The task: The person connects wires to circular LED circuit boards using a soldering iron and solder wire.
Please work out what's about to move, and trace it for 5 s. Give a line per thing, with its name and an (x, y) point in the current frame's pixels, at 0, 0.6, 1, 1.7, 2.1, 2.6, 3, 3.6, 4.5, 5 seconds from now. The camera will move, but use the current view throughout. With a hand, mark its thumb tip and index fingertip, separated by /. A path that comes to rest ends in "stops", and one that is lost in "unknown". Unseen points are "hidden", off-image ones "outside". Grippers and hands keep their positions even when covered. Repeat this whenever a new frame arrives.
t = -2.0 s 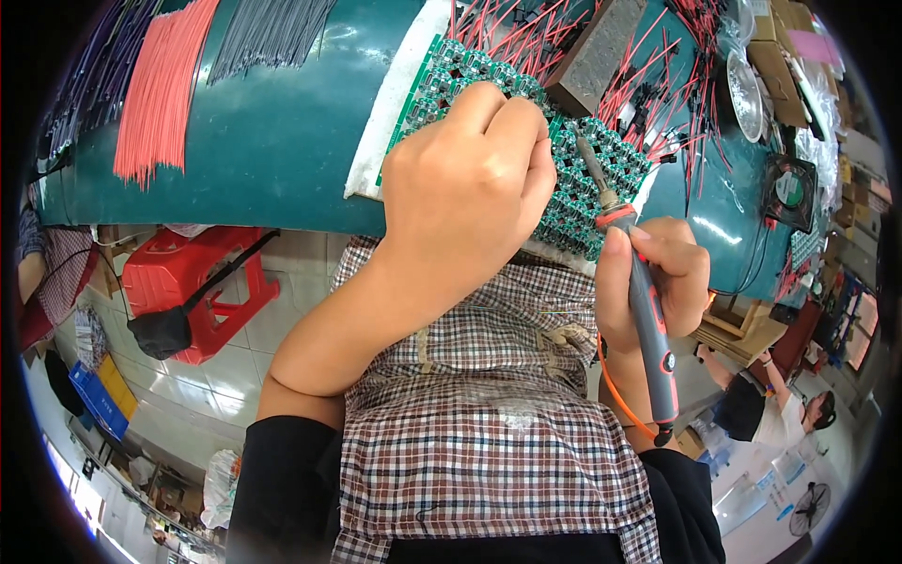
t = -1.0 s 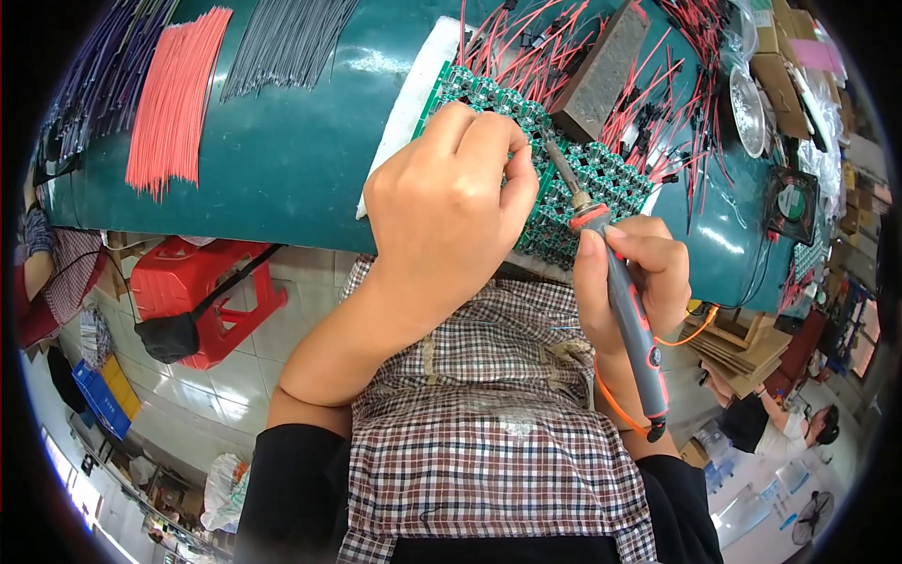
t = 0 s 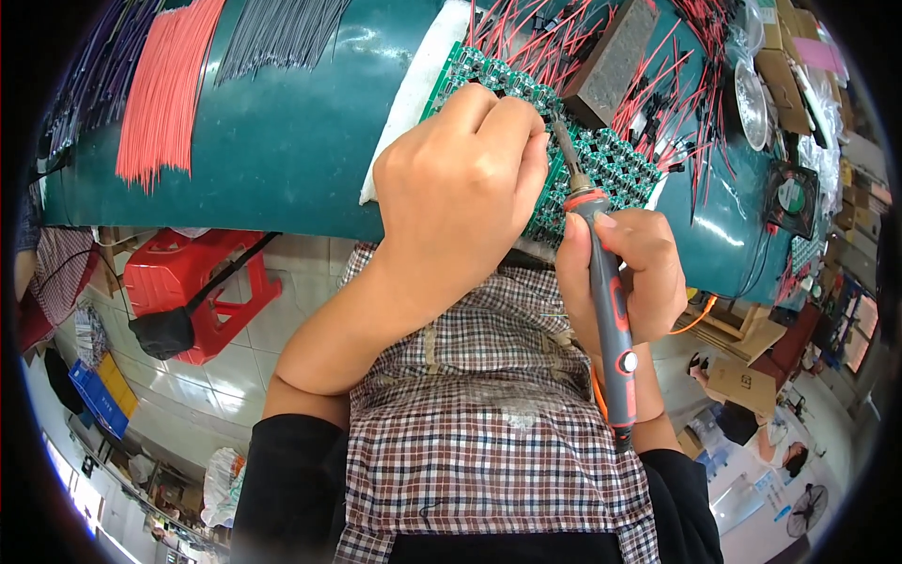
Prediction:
gray and red soldering iron: (600, 262) (636, 287) (614, 295) (620, 307) (608, 319) (587, 308) (606, 323) (597, 332) (600, 340) (587, 336)
thin silver solder wire: (551, 124) (549, 138) (545, 149) (537, 167) (533, 177) (532, 168) (531, 179) (529, 198) (529, 203) (530, 206)
right hand: (563, 220)/(602, 222) (599, 246)/(637, 259) (577, 252)/(615, 264) (576, 264)/(625, 276) (572, 280)/(613, 291) (552, 269)/(590, 281) (568, 285)/(611, 296) (565, 296)/(604, 308) (563, 304)/(603, 314) (558, 302)/(594, 315)

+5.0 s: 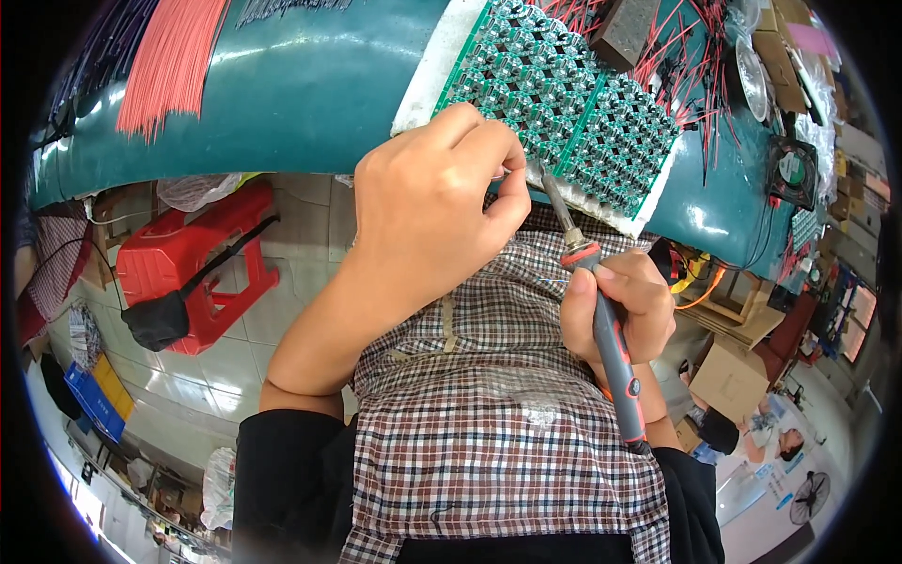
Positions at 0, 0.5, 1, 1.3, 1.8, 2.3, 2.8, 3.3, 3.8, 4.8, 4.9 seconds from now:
gray and red soldering iron: (600, 302) (578, 299) (584, 312) (603, 317) (578, 297) (560, 293) (611, 295) (598, 275) (573, 273) (626, 290) (645, 289)
thin silver solder wire: (533, 162) (527, 160) (517, 171) (513, 165) (506, 154) (508, 154) (514, 147) (522, 133) (522, 132) (527, 127) (530, 133)
left hand: (499, 171)/(501, 169) (502, 173)/(501, 170) (493, 181)/(484, 181) (481, 171)/(481, 165) (482, 165)/(481, 159) (487, 168)/(478, 170) (483, 156)/(474, 156) (494, 139)/(488, 138) (497, 138)/(495, 133) (494, 133)/(489, 133) (496, 140)/(488, 140)
right hand: (567, 266)/(608, 277) (544, 269)/(583, 276) (552, 278)/(591, 287) (569, 280)/(611, 292) (542, 259)/(583, 270) (520, 258)/(559, 267) (576, 256)/(616, 268) (558, 235)/(600, 243) (537, 234)/(575, 240) (589, 250)/(635, 261) (614, 248)/(651, 263)

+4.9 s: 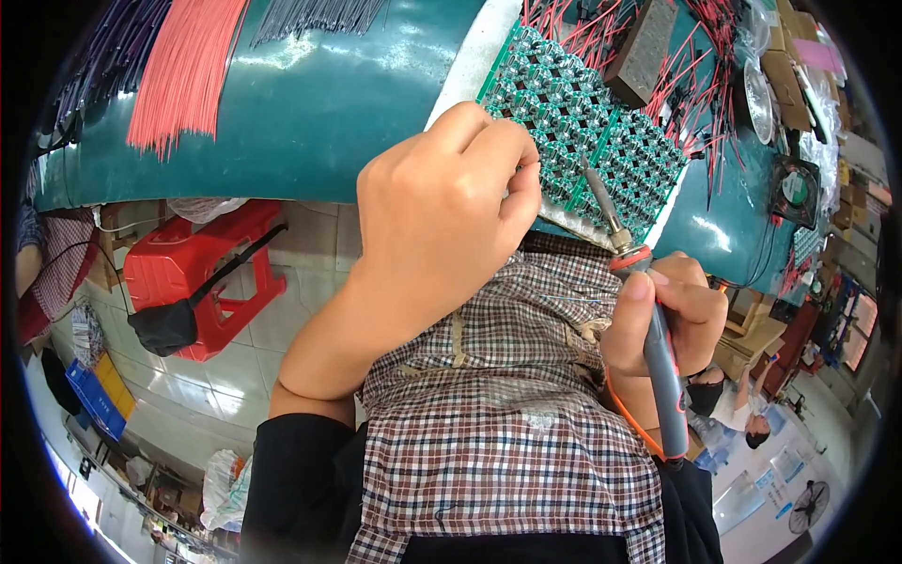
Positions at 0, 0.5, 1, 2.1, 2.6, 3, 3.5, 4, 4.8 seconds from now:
gray and red soldering iron: (651, 309) (647, 299) (625, 281) (604, 281) (648, 288) (638, 265) (623, 269) (616, 259) (648, 241)
thin silver solder wire: (550, 162) (551, 150) (551, 138) (556, 141) (547, 140) (559, 118) (562, 124) (558, 120) (564, 94)
left hand: (518, 167)/(512, 169) (523, 161)/(518, 163) (526, 149)/(523, 148) (528, 147)/(528, 143) (521, 146)/(518, 140) (533, 128)/(526, 130) (530, 130)/(532, 125) (528, 130)/(529, 125) (527, 102)/(531, 99)
right hand: (624, 272)/(657, 285) (613, 261)/(653, 273) (588, 240)/(627, 251) (562, 246)/(609, 249) (613, 249)/(656, 260) (599, 222)/(639, 235) (580, 228)/(626, 233) (572, 220)/(618, 220) (604, 197)/(647, 206)

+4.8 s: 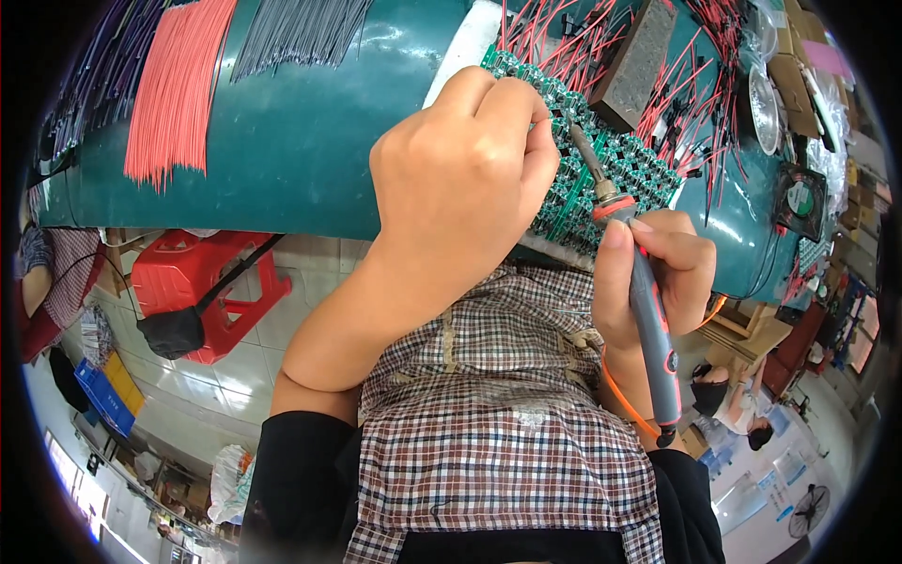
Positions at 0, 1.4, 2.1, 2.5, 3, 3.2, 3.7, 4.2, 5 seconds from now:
gray and red soldering iron: (640, 268) (664, 266) (707, 236) (680, 253) (688, 316) (702, 312) (720, 301) (677, 296) (665, 333)
thin silver solder wire: (560, 117) hidden hidden hidden hidden hidden hidden (597, 285) (578, 330)
left hand: (523, 125)/(526, 123) (465, 187)/(454, 178) unknown
right hand: (598, 222)/(640, 233) (654, 232)/(670, 240) (709, 207)/(711, 210) (671, 241)/(686, 214) (699, 294)/(691, 250) (716, 289)/(708, 247) (735, 268)/(721, 221) (625, 282)/(659, 257) (611, 317)/(657, 305)

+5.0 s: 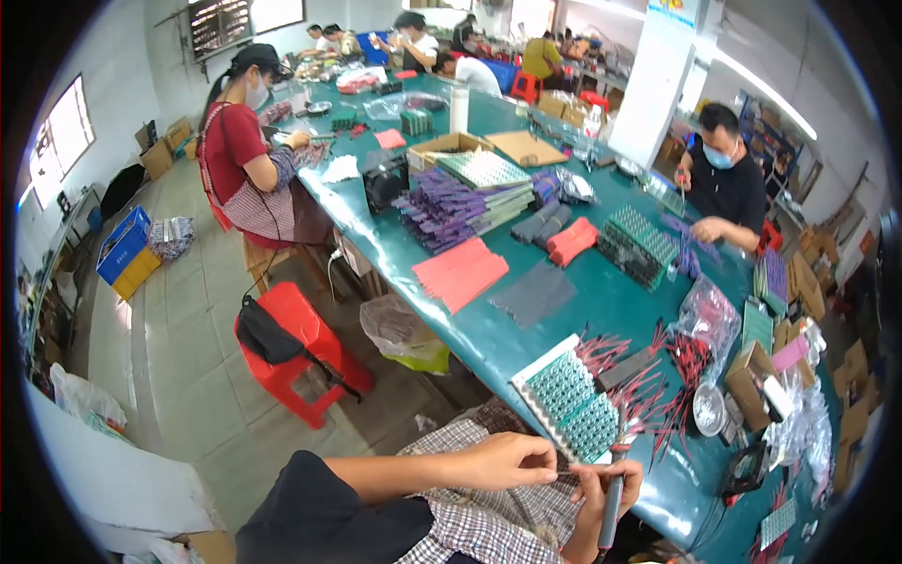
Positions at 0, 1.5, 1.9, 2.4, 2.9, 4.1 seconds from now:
gray and red soldering iron: (615, 486) (621, 414) (595, 430) (590, 427) stops
thin silver solder wire: (565, 472) (570, 366) (576, 374) stops
left hand: (553, 477)/(541, 472) (558, 364)/(554, 358) (563, 373)/(560, 369) stops
right hand: (585, 468)/(611, 468) (606, 407)/(624, 391) (579, 422)/(601, 421) (576, 418)/(596, 416) (567, 416)/(587, 412) (572, 412)/(590, 411)

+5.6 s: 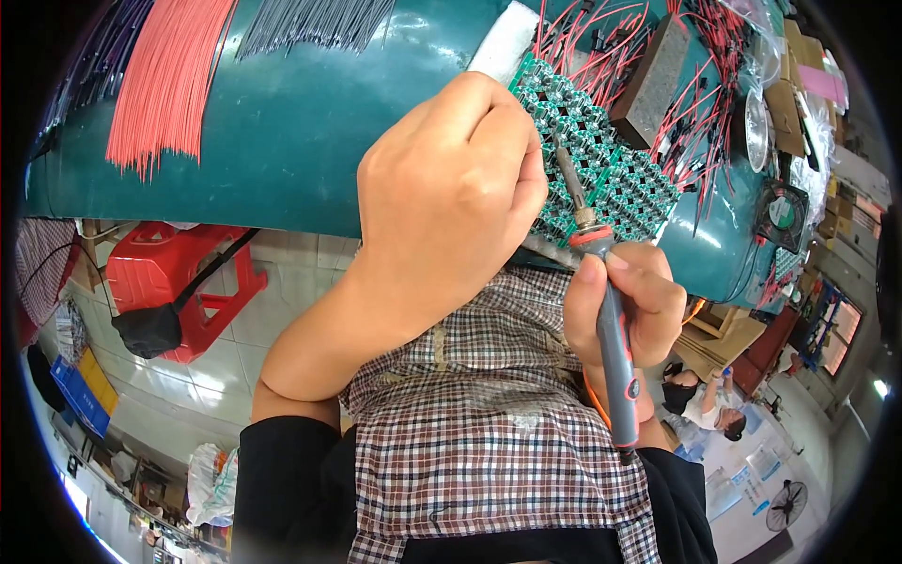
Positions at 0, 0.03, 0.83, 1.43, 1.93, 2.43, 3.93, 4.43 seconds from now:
gray and red soldering iron: (607, 290) (605, 291) (622, 320) (594, 313) (583, 306) (589, 340) (572, 351) (555, 343)
thin silver solder wire: hidden hidden hidden (534, 161) (536, 161) (518, 193) (509, 210) (507, 199)
left hand: (510, 150)/(515, 146) (511, 150)/(515, 146) (504, 160)/(508, 156) (503, 177)/(499, 177) (504, 173)/(509, 168) (484, 198)/(485, 196) (481, 208)/(478, 207) (484, 205)/(481, 204)
right hand: (567, 257)/(616, 265) (564, 257)/(613, 266) (583, 289)/(636, 300) (554, 278)/(601, 288) (546, 278)/(597, 286) (554, 308)/(602, 317) (543, 317)/(583, 331) (523, 311)/(565, 323)

